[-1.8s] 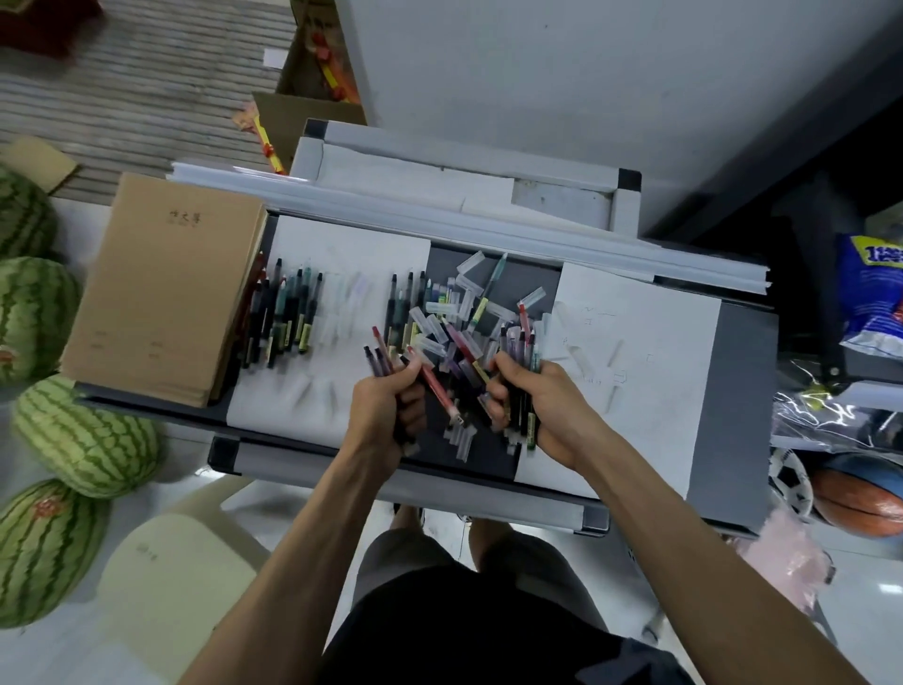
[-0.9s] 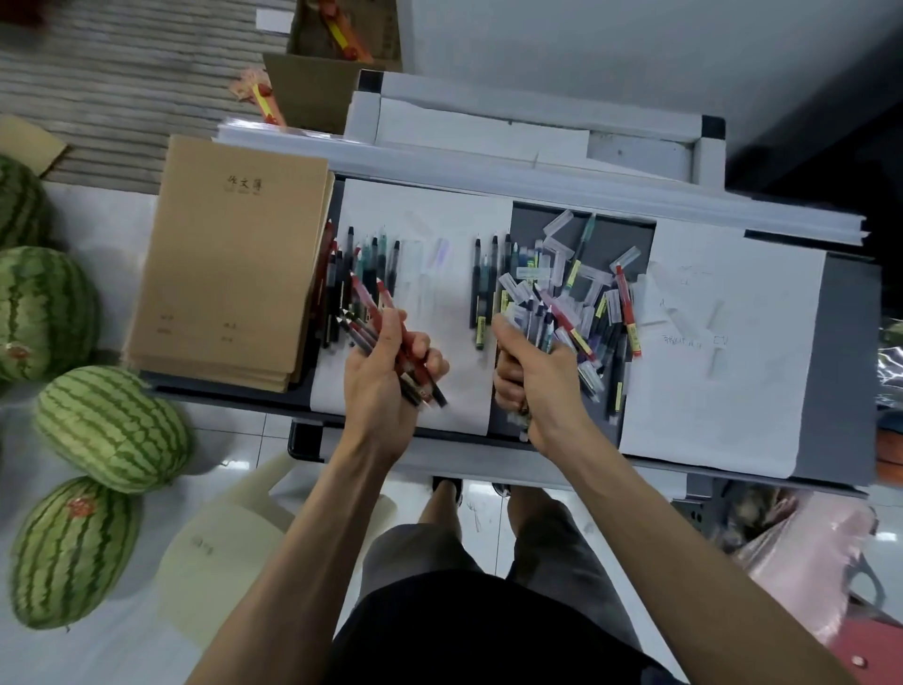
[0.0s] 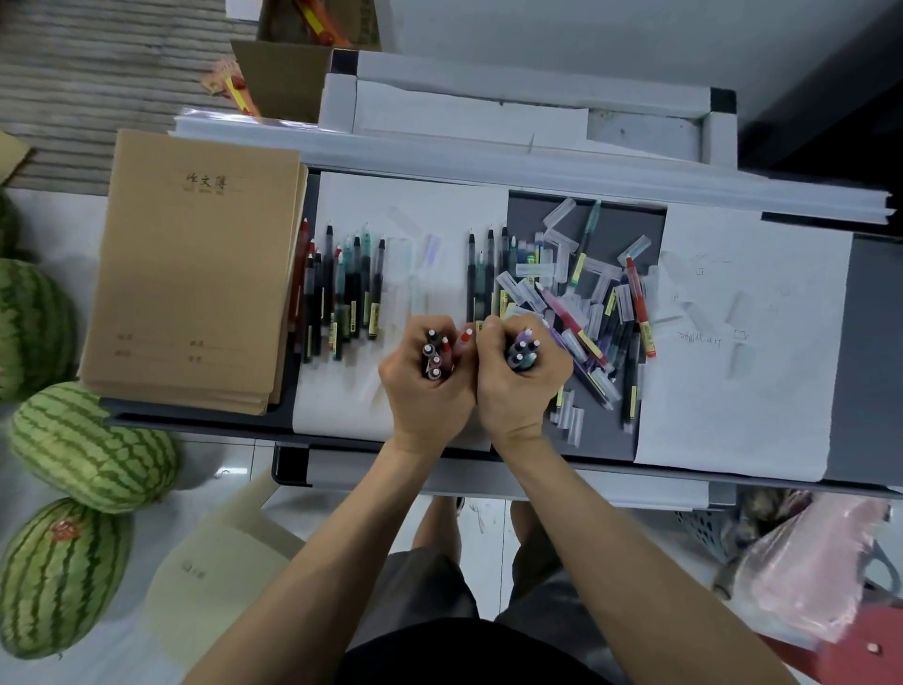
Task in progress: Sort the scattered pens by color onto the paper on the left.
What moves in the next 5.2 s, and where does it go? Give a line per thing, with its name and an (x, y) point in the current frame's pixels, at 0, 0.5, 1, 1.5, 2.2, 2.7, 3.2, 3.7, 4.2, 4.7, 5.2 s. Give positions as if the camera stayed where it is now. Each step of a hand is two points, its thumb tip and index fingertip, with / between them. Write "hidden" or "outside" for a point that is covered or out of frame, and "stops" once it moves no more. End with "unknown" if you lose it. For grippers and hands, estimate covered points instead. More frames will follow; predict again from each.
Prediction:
bunch of red and black pens: (439, 353) (441, 342) (315, 297) (330, 295) (314, 284) (317, 275) (327, 274) (339, 273) (334, 281) stops
bunch of black and teal pens: (522, 352) (513, 341) (436, 319) (431, 279) (424, 285) (413, 251) (423, 265) (379, 279) (379, 286) stops
left hand: (464, 331)/(449, 338) (466, 316)/(453, 333) (352, 311)/(348, 320) (348, 295)/(360, 293) (310, 283)/(321, 279) (314, 262)/(315, 263) (330, 268)/(322, 266) (354, 273)/(320, 256) (331, 280)/(302, 254) (402, 397)/(383, 354) (389, 393)/(395, 358)
right hand: (497, 318)/(499, 356) (491, 307)/(501, 358) (409, 290)/(395, 302) (408, 271)/(395, 288) (399, 283)/(396, 300) (391, 250)/(388, 263) (398, 260)/(404, 279) (388, 284)/(408, 283) (408, 297)/(409, 298) (440, 364)/(435, 341) (437, 319)/(440, 287)

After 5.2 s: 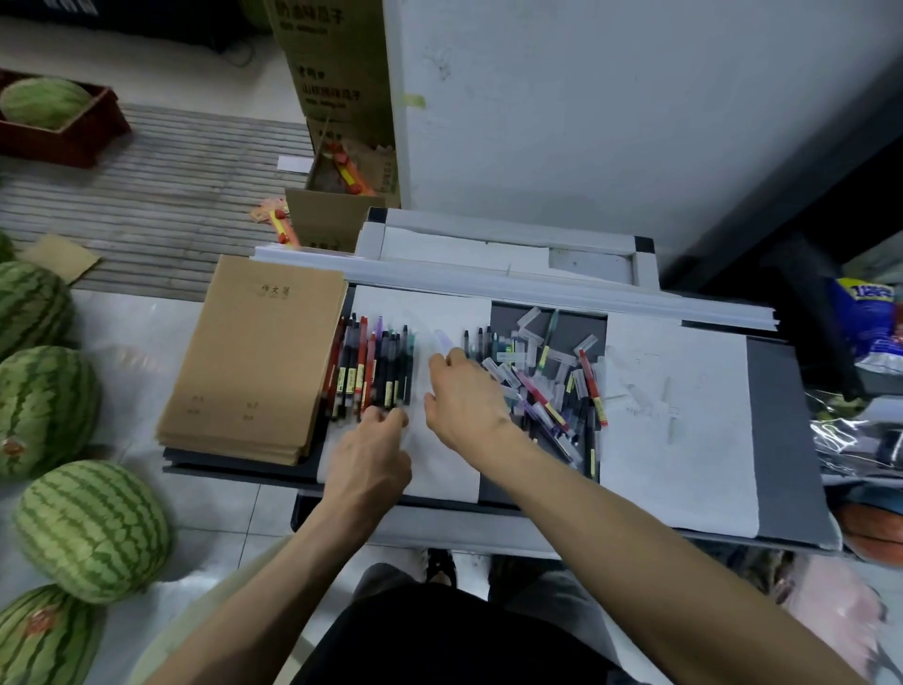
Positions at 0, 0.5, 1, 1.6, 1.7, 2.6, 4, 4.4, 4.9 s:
clear pen cap: hidden (385, 422) (381, 419) (404, 424) (435, 414) (655, 398) hidden hidden hidden
clear pen cap: hidden hidden (429, 405) (461, 391) (495, 388) (692, 413) hidden hidden hidden
clear pen cap: (415, 322) (415, 322) (415, 322) hidden hidden hidden (412, 300) (420, 318) (434, 320)
purple-tinted pen cap: (443, 342) (443, 342) (443, 342) (443, 342) (443, 342) (443, 342) hidden (433, 326) (499, 337)
left hand: (398, 448)/(403, 421) (392, 449)/(389, 433) (377, 440)/(383, 431) (403, 424)/(409, 405) (430, 416)/(438, 398) (645, 402)/(657, 386) (401, 309)/(414, 288) (413, 315)/(421, 311) (422, 333)/(439, 310)
right hand: (437, 389)/(441, 366) (437, 399)/(437, 381) (444, 405)/(438, 402) (470, 391)/(464, 382) (503, 392)/(498, 387) (692, 420)/(690, 404) (443, 343)/(439, 322) (441, 336)/(443, 320) (501, 337)/(498, 328)

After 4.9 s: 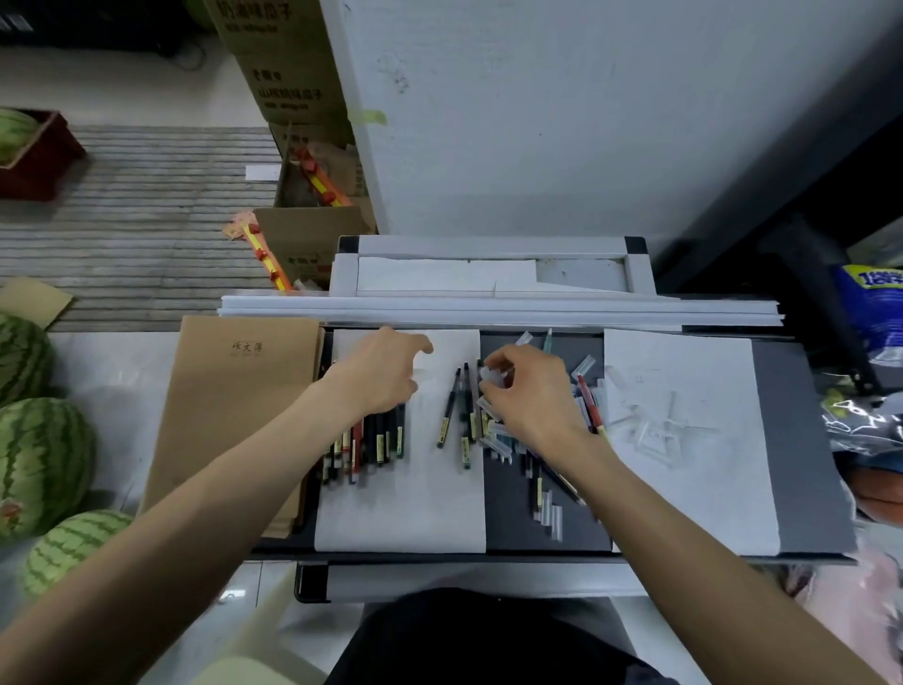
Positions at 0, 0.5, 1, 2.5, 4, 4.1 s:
clear pen cap: (420, 359) (448, 374) (479, 390) hidden hidden hidden
purple-tinted pen cap: (491, 376) (570, 408) (638, 421) hidden hidden hidden
small bunch of black and green pens: (457, 415) (457, 415) (457, 415) (481, 409) (456, 393) (456, 392)
left hand: (409, 377)/(425, 349) (402, 390)/(406, 376) (462, 395)/(469, 389) (486, 444)/(482, 435) (448, 420)/(436, 408) (450, 418)/(435, 403)
right hand: (492, 377)/(489, 366) (572, 415)/(569, 405) (636, 427)/(636, 410) (583, 426)/(582, 413) (608, 426)/(620, 429) (606, 425)/(619, 430)

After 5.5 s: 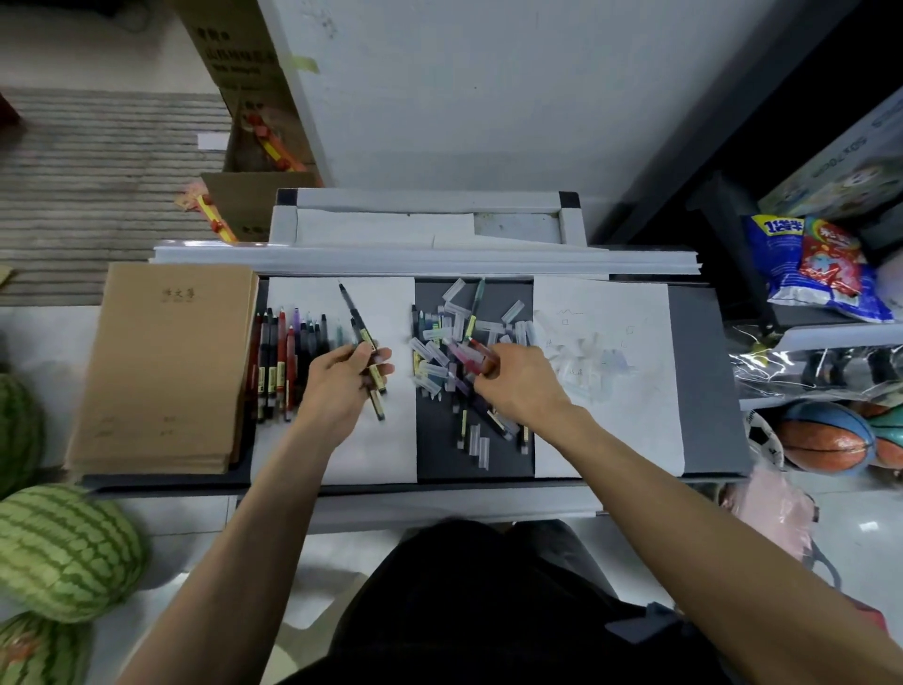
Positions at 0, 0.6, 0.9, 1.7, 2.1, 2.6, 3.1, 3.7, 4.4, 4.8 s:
small bunch of black and green pens: (365, 353) (378, 372) (393, 383) (372, 398) (428, 383) (449, 385) (463, 395) (447, 392) (400, 420) (398, 418)
bunch of red, pink and dark pens: (481, 357) (524, 380) (506, 382) (533, 395) (562, 387) (535, 378) (555, 384) (581, 373) (512, 383) (509, 382)
left hand: (366, 348)/(380, 352) (372, 376)/(385, 371) (391, 368)/(414, 383) (373, 393)/(380, 391) (439, 397)/(414, 416) (459, 389)/(447, 414) (464, 411)/(444, 426) (449, 400)/(434, 425) (412, 396)/(424, 396) (414, 395)/(429, 401)
right hand: (480, 375)/(490, 378) (520, 387)/(512, 385) (495, 400)/(503, 413) (521, 385)/(521, 393) (543, 401)/(555, 417) (525, 403)/(541, 411) (548, 381)/(562, 401) (565, 367)/(572, 365) (551, 362)/(528, 370) (528, 368)/(526, 364)

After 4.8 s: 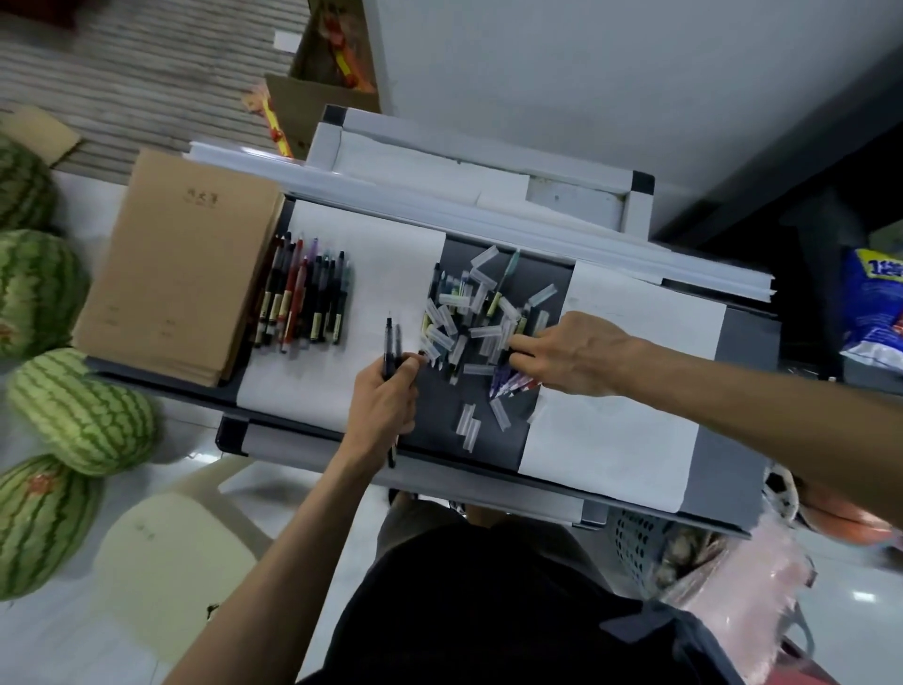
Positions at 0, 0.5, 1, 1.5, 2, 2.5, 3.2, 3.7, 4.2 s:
small bunch of black and green pens: (391, 379) (373, 358) (356, 311) (350, 326) (352, 342) (358, 312) (353, 286) (346, 274) (340, 271)
bunch of red, pink and dark pens: (518, 370) (548, 285) (481, 330) (417, 324) (402, 348) (398, 306) (385, 271) (382, 252) (388, 266)
left hand: (413, 360)/(427, 369) (397, 339)/(403, 363) (383, 307)/(362, 341) (372, 297)/(362, 344) (373, 320)/(365, 345) (385, 314)/(379, 344) (374, 288)/(357, 318) (365, 277)/(342, 309) (349, 275)/(345, 297)
right hand: (542, 360)/(540, 356) (533, 293)/(544, 309) (480, 294)/(468, 302) (408, 298)/(408, 341) (402, 323)/(404, 355) (381, 295)/(376, 305) (382, 282)/(376, 299) (386, 263)/(376, 284) (394, 260)/(393, 282)

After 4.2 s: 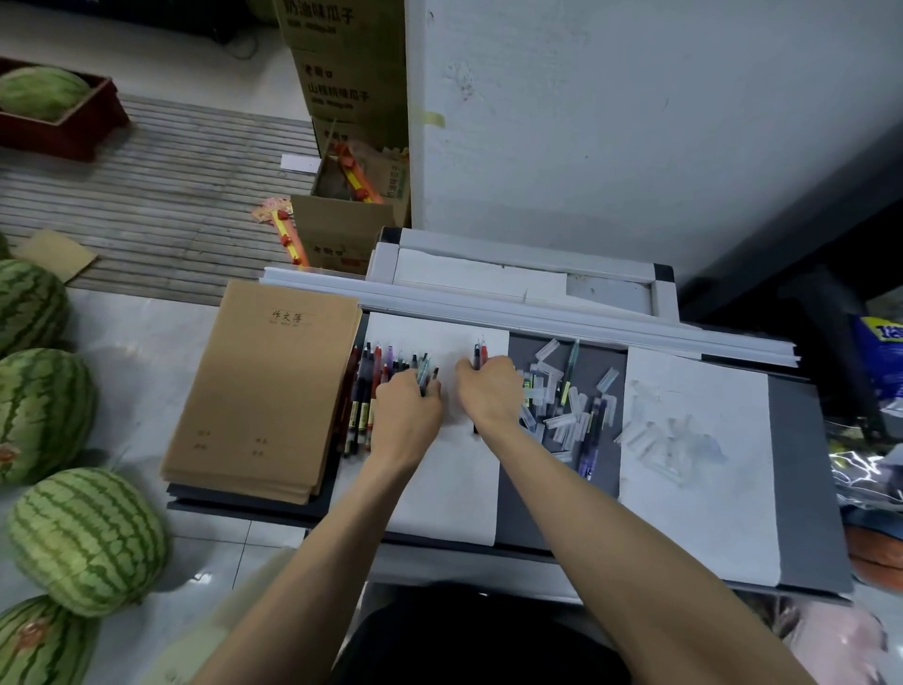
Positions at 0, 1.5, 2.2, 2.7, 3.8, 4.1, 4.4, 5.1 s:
bunch of red, pink and dark pens: (480, 370) (461, 404) (465, 399) (475, 385) stops
clear pen cap: hidden hidden hidden (480, 359) (471, 319) (530, 394) (534, 396) (606, 411)
left hand: (433, 379)/(431, 400) (449, 417)/(443, 406) (478, 478)/(465, 405) (461, 434)/(461, 393) (476, 438)/(484, 406) (491, 428)/(499, 402) (506, 439)/(515, 396) (535, 458)/(539, 418)
right hand: (470, 360)/(473, 381) (452, 374)/(459, 383) (477, 425)/(471, 409) (482, 370)/(476, 367) (473, 324)/(496, 330) (550, 393)/(565, 404) (550, 398)/(564, 421) (633, 457)/(613, 436)

